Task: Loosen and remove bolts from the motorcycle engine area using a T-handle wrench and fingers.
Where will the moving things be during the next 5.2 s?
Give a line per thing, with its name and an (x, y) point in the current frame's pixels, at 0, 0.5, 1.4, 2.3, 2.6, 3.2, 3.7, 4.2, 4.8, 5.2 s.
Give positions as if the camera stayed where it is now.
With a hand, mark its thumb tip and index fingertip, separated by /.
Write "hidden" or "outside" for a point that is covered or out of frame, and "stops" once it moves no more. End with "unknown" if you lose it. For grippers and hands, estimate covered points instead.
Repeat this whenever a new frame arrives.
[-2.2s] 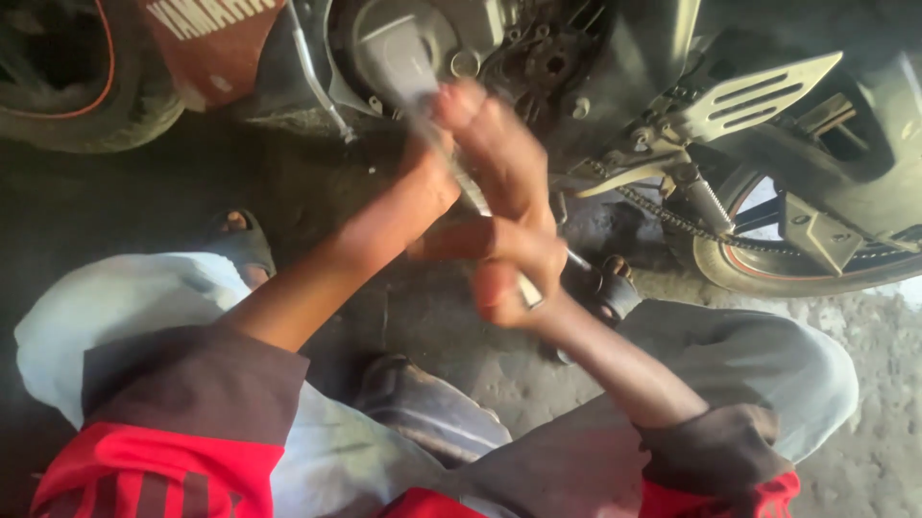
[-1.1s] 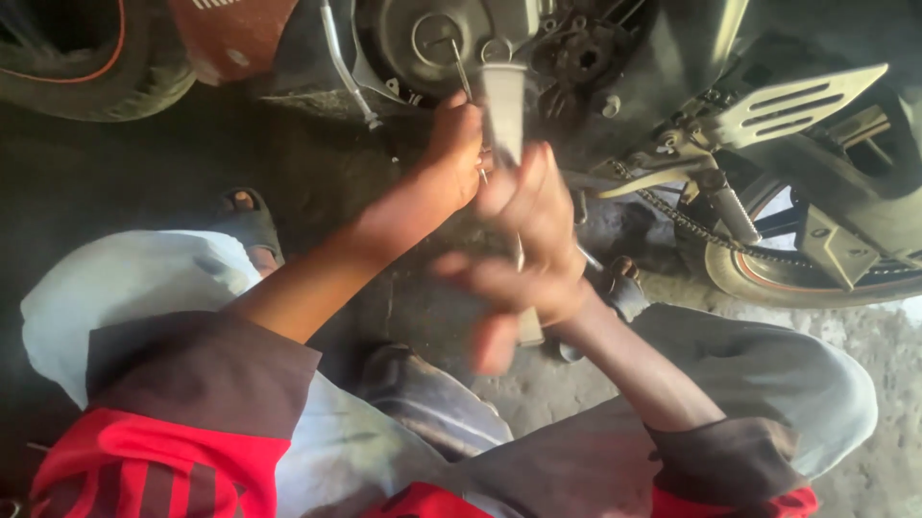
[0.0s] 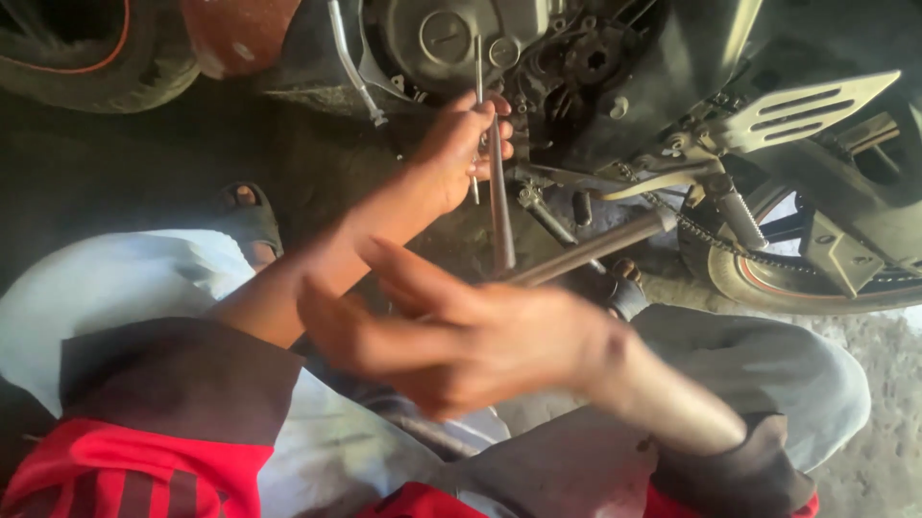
T-handle socket wrench: (501, 223) (440, 304) (524, 367) (518, 335) (516, 334) (513, 330) (503, 324) (498, 327) (519, 341) (526, 356)
long thin steel bolt: (478, 118) (439, 262) (554, 124) (531, 118) (533, 116) (529, 128) (518, 116) (515, 116) (536, 117) (547, 118)
left hand: (486, 105)/(498, 105) (480, 217)/(482, 230) (476, 106)/(498, 63) (475, 73)/(485, 57) (484, 71)/(484, 64) (477, 82)/(486, 82) (478, 81)/(480, 79) (488, 81)/(487, 77) (482, 86)/(484, 80) (484, 83)/(495, 75)
right hand: (426, 278)/(352, 290) (413, 428)/(416, 412) (452, 398)/(448, 388) (460, 371)/(452, 355) (460, 369)/(453, 356) (459, 366)/(452, 352) (458, 365)/(450, 351) (459, 364)/(450, 350) (460, 391)/(451, 379) (463, 405)/(456, 393)

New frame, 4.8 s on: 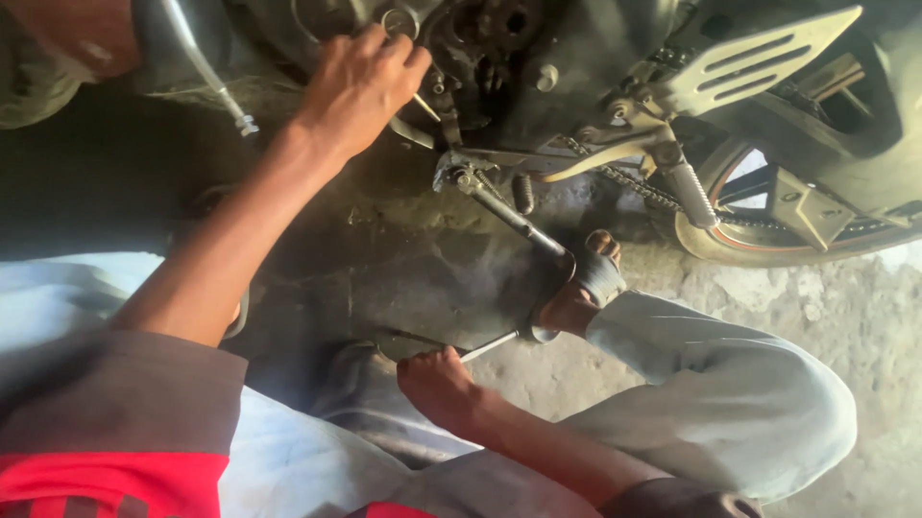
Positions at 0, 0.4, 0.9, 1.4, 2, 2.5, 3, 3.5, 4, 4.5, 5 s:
T-handle socket wrench: (449, 350) (463, 364) (459, 358) (448, 353) (478, 320) (446, 273) stops
long thin steel bolt: (422, 104) (418, 101) (410, 118) (398, 245) stops
steel engine cover bolt: hidden hidden hidden hidden hidden hidden hidden (405, 245) (461, 271) (465, 108) (463, 11)
left hand: (397, 73)/(398, 65) (397, 68)/(406, 59) (391, 79)/(402, 72) (398, 68)/(401, 68) (415, 65)/(407, 53) (403, 62)/(397, 73) (423, 106)/(416, 95) (402, 221)/(403, 224) (432, 263)/(432, 248) (444, 102)/(435, 86) (439, 18)/(414, 2)
right hand: (430, 394)/(420, 382) (437, 408)/(428, 396) (437, 393)/(427, 381) (439, 389)/(426, 373) (431, 377)/(424, 364) (438, 377)/(427, 366) (435, 370)/(427, 357) (441, 273)/(421, 249) (483, 308)/(486, 269) (501, 109)/(502, 86) (473, 31)/(469, 20)

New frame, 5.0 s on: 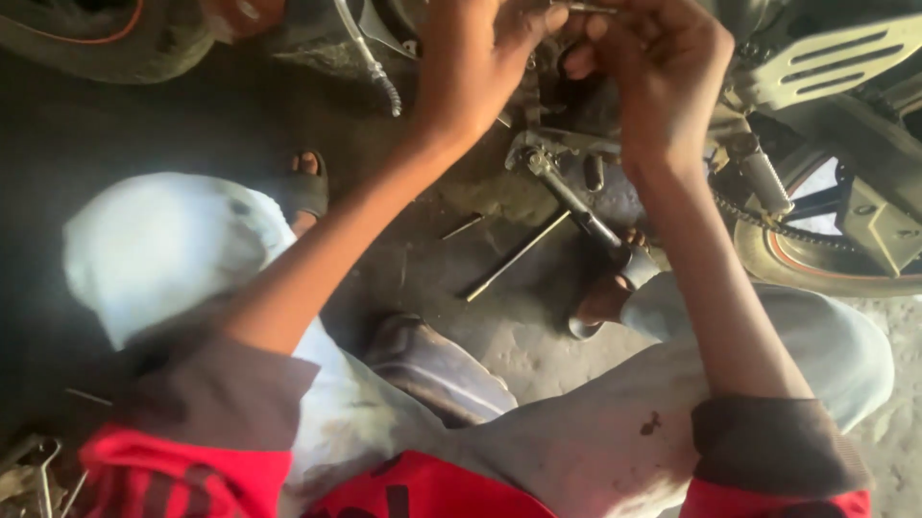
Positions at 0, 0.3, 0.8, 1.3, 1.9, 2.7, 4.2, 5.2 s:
steel engine cover bolt: (588, 7) outside (573, 33) (573, 37) (567, 44) (593, 93) (489, 53) hidden
left hand: (564, 12)/outside outside (548, 24)/(548, 13) (549, 33)/(547, 11) (551, 51)/(539, 26) (498, 69)/(507, 113) outside/(446, 38) (447, 8)/(460, 43)
right hand: (593, 28)/(591, 16) (599, 9)/outside (601, 33)/(578, 32) (585, 51)/(594, 31) (606, 44)/(602, 38) (586, 83)/(578, 90) (490, 57)/(492, 55) (493, 49)/(500, 40)

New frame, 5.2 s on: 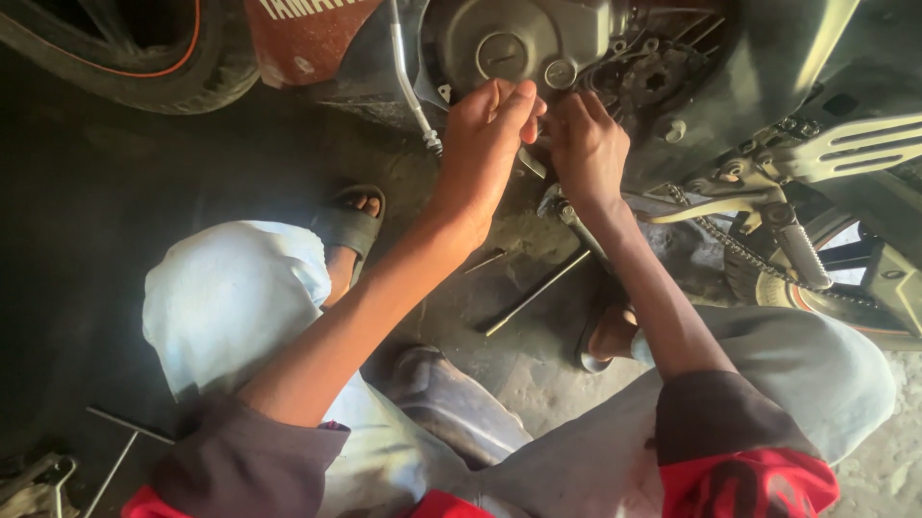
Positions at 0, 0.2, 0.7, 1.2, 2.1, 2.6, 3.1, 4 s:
left hand: (529, 88)/(535, 117) (528, 88)/(534, 119) (533, 86)/(539, 119) (582, 81)/(607, 102) (528, 231)/(515, 165) (533, 230)/(518, 192) (535, 235)/(516, 198) (524, 237)/(508, 197)
right hand: (550, 113)/(558, 106) (549, 115)/(554, 108) (562, 121)/(568, 118) (543, 204)/(544, 150) (625, 73)/(625, 61) (615, 79)/(620, 72) (603, 79)/(621, 69) (591, 70)/(608, 42)

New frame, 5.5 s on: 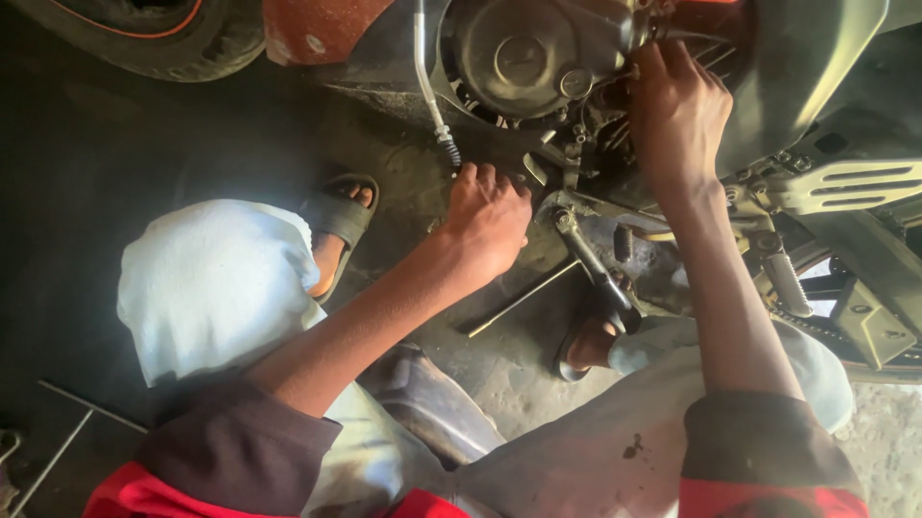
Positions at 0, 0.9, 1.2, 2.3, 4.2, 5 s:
left hand: (520, 240)/(506, 200) (532, 225)/(526, 167) (584, 121)/(591, 71) (628, 28)/(623, 34) (536, 98)/(587, 37) (508, 119)/(506, 108)
right hand: (637, 80)/(646, 57) (630, 70)/(648, 57) (638, 72)/(650, 58) (631, 81)/(643, 56) (508, 305)/(503, 296) (460, 261)/(458, 253)

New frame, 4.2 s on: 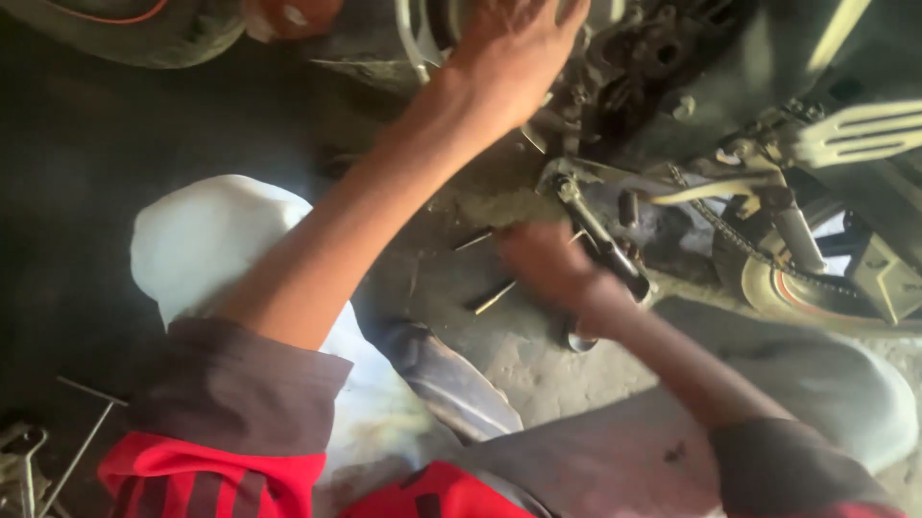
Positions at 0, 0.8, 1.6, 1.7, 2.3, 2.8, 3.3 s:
long thin steel bolt: (474, 240) hidden (643, 126) (684, 111) (730, 72) outside outside
left hand: (529, 57)/outside (500, 82)/(498, 70) (611, 65)/(592, 61) (568, 52)/(577, 57) (575, 77)/(560, 73) outside/(610, 6) outside
right hand: (508, 276)/(503, 267) (461, 234)/(459, 226) (651, 144)/(678, 73) (693, 111)/(701, 81) (720, 92)/(729, 38) (642, 42)/outside outside

